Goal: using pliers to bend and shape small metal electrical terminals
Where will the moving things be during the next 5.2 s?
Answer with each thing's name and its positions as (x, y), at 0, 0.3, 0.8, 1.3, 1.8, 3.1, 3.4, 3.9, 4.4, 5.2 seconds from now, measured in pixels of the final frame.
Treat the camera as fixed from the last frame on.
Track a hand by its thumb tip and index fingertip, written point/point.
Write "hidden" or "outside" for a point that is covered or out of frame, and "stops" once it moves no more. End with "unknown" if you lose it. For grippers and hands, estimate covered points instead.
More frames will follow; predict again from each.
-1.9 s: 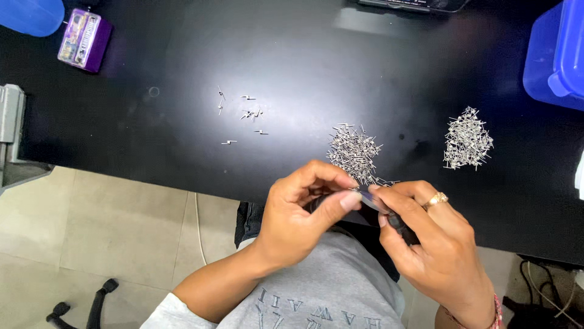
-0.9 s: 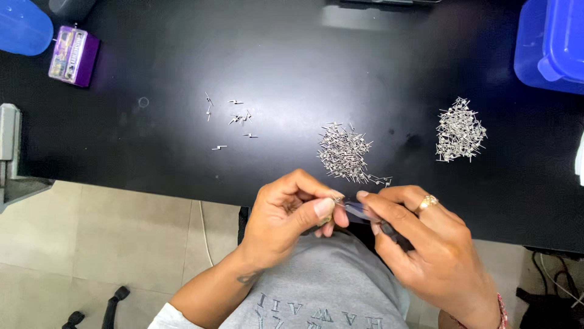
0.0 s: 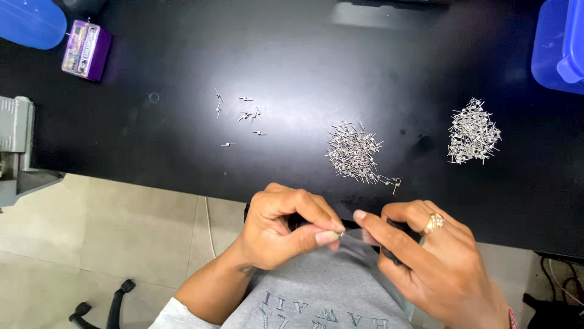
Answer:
black-handled pliers: (383, 243) (390, 253) (409, 194) (439, 208) (420, 220) (385, 223) (389, 222) (391, 224) stops
dark-handled pin tool: (301, 225) (277, 249) (227, 160) (338, 219) (339, 224) (323, 216) (319, 219) (335, 218) (321, 214) (324, 218)
small metal terminal: (341, 235) (312, 263) (255, 129) stops
small metal terminal: hidden hidden hidden (386, 207) (378, 223) (349, 200) (352, 199) (353, 202) (350, 205) (340, 205)
left hand: (337, 233)/(331, 229) (308, 255)/(311, 249) (225, 135)/(225, 139) (364, 221)/(372, 209) (372, 226)/(372, 219) (341, 194)/(340, 203) (345, 206)/(343, 196) (345, 208)/(344, 204) (345, 213)/(343, 203) (331, 204)/(322, 175)
right hand: (386, 230)/(361, 216) (387, 241)/(375, 226) (410, 189)/(407, 188) (394, 211)/(417, 208) (387, 224)/(395, 213) (385, 218)/(367, 201) (385, 218)/(372, 198) (390, 222)/(376, 202) (395, 222)/(380, 198) (397, 223)/(379, 199)

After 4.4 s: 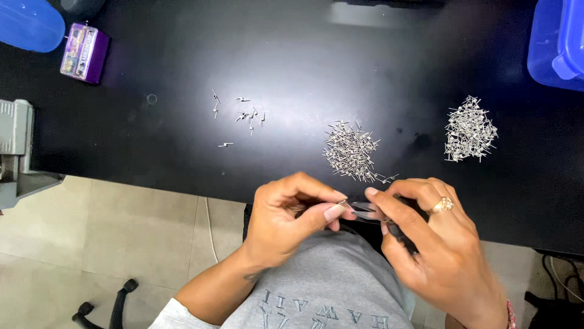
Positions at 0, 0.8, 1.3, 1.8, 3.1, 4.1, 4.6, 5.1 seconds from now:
black-handled pliers: (386, 219) (387, 224) (379, 218) (377, 219) (384, 224) (366, 230) (402, 196) (429, 202)
dark-handled pin tool: (315, 212) (318, 216) (320, 217) (311, 209) (309, 211) (283, 216) (205, 146) (324, 209)
small metal terminal: (344, 203) (334, 203) (340, 199) (341, 203) (325, 196) (317, 222) (234, 139) (234, 139)
left hand: (339, 210)/(337, 201) (324, 202)/(315, 173) (325, 203)/(335, 199) (335, 214)/(335, 200) (317, 199)/(319, 195) (311, 221)/(309, 217) (221, 119)/(207, 133) (350, 208)/(357, 198)
right hand: (389, 220)/(373, 195) (390, 221)/(372, 197) (381, 218)/(365, 194) (379, 216)/(362, 193) (389, 218)/(368, 194) (372, 229)/(356, 200) (410, 185)/(392, 183) (389, 207)/(406, 201)

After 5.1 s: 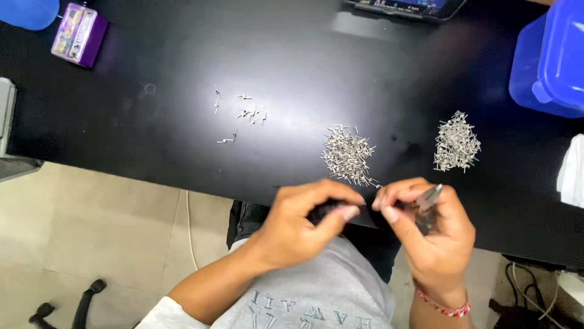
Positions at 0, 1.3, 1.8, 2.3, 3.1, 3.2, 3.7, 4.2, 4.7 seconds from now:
black-handled pliers: (426, 207) (376, 207) (378, 208) (375, 219) (386, 220) (386, 221) (377, 226) (380, 248) (395, 203)
dark-handled pin tool: (327, 209) (325, 204) (311, 192) (305, 197) (326, 214) (325, 216) (308, 213) (298, 241) (220, 151)
small metal terminal: (377, 205) (343, 186) (343, 181) (340, 193) (343, 198) (339, 201) (342, 214) (321, 256) hidden
left hand: (352, 209)/(359, 200) (333, 191)/(338, 186) (337, 190)/(342, 176) (336, 199)/(334, 189) (339, 203)/(343, 189) (338, 205)/(339, 175) (337, 215)/(336, 212) (319, 252)/(318, 236) (212, 121)/(211, 122)
right hand: (388, 210)/(405, 205) (372, 206)/(365, 189) (377, 215)/(367, 193) (376, 220)/(363, 199) (388, 218)/(373, 196) (385, 218)/(373, 196) (381, 220)/(362, 202) (382, 238)/(367, 224) (400, 195)/(384, 194)

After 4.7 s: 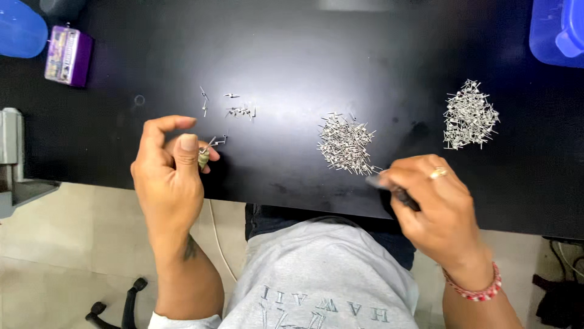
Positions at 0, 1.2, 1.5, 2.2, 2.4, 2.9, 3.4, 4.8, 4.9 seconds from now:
black-handled pliers: (396, 191) (417, 215) (415, 203) (379, 207) (377, 208) (381, 218) (384, 220) (374, 269) (370, 271)
dark-handled pin tool: (203, 157) (337, 217) (332, 214) (322, 208) (306, 201) (308, 218) (328, 216) (278, 265) (282, 267)
small metal terminal: hidden (373, 212) (367, 209) (339, 188) (339, 189) (342, 195) (343, 199) (317, 282) (320, 282)
left hand: (187, 129)/(191, 127) (361, 220)/(360, 196) (356, 213)/(356, 197) (330, 195)/(334, 189) (334, 189)/(330, 187) (335, 204)/(332, 197) (334, 203)/(337, 200) (314, 275)/(317, 263) (309, 275)/(318, 272)
right hand: (401, 182)/(382, 183) (382, 218)/(390, 207) (381, 212)/(391, 198) (378, 206)/(365, 188) (372, 207)/(361, 187) (378, 211)/(362, 193) (386, 216)/(368, 199) (366, 236)/(354, 243) (364, 239)/(352, 246)

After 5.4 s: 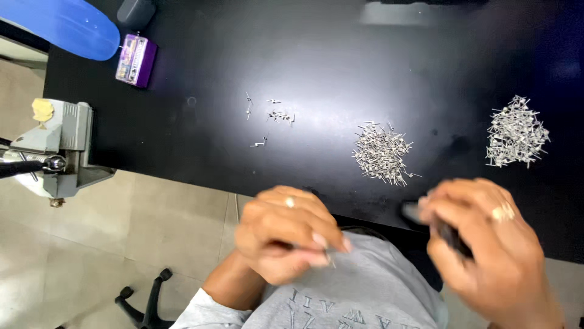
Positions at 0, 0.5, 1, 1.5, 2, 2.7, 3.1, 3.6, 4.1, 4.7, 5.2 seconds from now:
black-handled pliers: (438, 227) (395, 239) (398, 220) (395, 229) (397, 235) (400, 162) (493, 201) (456, 207) (481, 224) (475, 214) (431, 231)
dark-handled pin tool: (294, 247) (269, 231) (330, 224) (326, 215) (338, 228) (244, 162) (332, 181) (368, 198) (366, 217) (375, 211) (370, 227)
small metal terminal: (329, 259) (306, 242) (344, 210) (353, 219) (352, 222) (247, 85) stops
small metal terminal: hidden hidden hidden hidden hidden hidden hidden hidden (432, 208) (411, 207) (393, 207)
left hand: (332, 253)/(315, 243) (296, 237)/(301, 231) (333, 212)/(339, 208) (348, 212)/(347, 213) (339, 226)/(347, 216) (257, 152)/(247, 109) (335, 190)/(344, 165) (376, 202)/(390, 189) (388, 218)/(399, 204) (396, 207)/(404, 202) (378, 212)/(382, 207)
right hand: (441, 220)/(431, 209) (402, 227)/(374, 213) (410, 218)/(377, 198) (406, 228)/(375, 207) (404, 228)/(375, 210) (413, 167)/(395, 158) (480, 191)/(479, 187) (457, 204)/(444, 199) (439, 211)/(463, 214) (435, 219)/(450, 209) (429, 225)/(413, 205)

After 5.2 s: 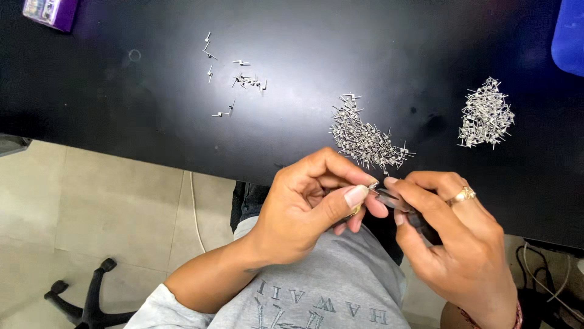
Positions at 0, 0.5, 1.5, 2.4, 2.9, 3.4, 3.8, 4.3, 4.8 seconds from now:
black-handled pliers: (408, 211) (408, 214) (401, 214) (413, 226) (403, 220) (396, 230) (397, 229) (411, 231) (402, 232)
dark-handled pin tool: (351, 207) (353, 210) (324, 212) (327, 215) (327, 212) (322, 210) (328, 217) (341, 220) (322, 221)
small metal terminal: (373, 186) (376, 189) (367, 188) (368, 202) (363, 198) (361, 208) (360, 208) (360, 203) (362, 223)
left hand: (362, 192)/(365, 186) (365, 195)/(368, 189) (357, 198)/(356, 191) (359, 220)/(361, 207) (363, 216)/(355, 197) (353, 202)/(352, 205) (356, 224)/(345, 217) (353, 208)/(355, 207) (356, 227)/(354, 220)
right hand: (406, 206)/(392, 185) (403, 209)/(391, 186) (399, 210)/(382, 191) (409, 216)/(394, 200) (397, 216)/(386, 196) (394, 225)/(378, 204) (395, 222)/(378, 202) (406, 226)/(396, 203) (405, 227)/(386, 207)

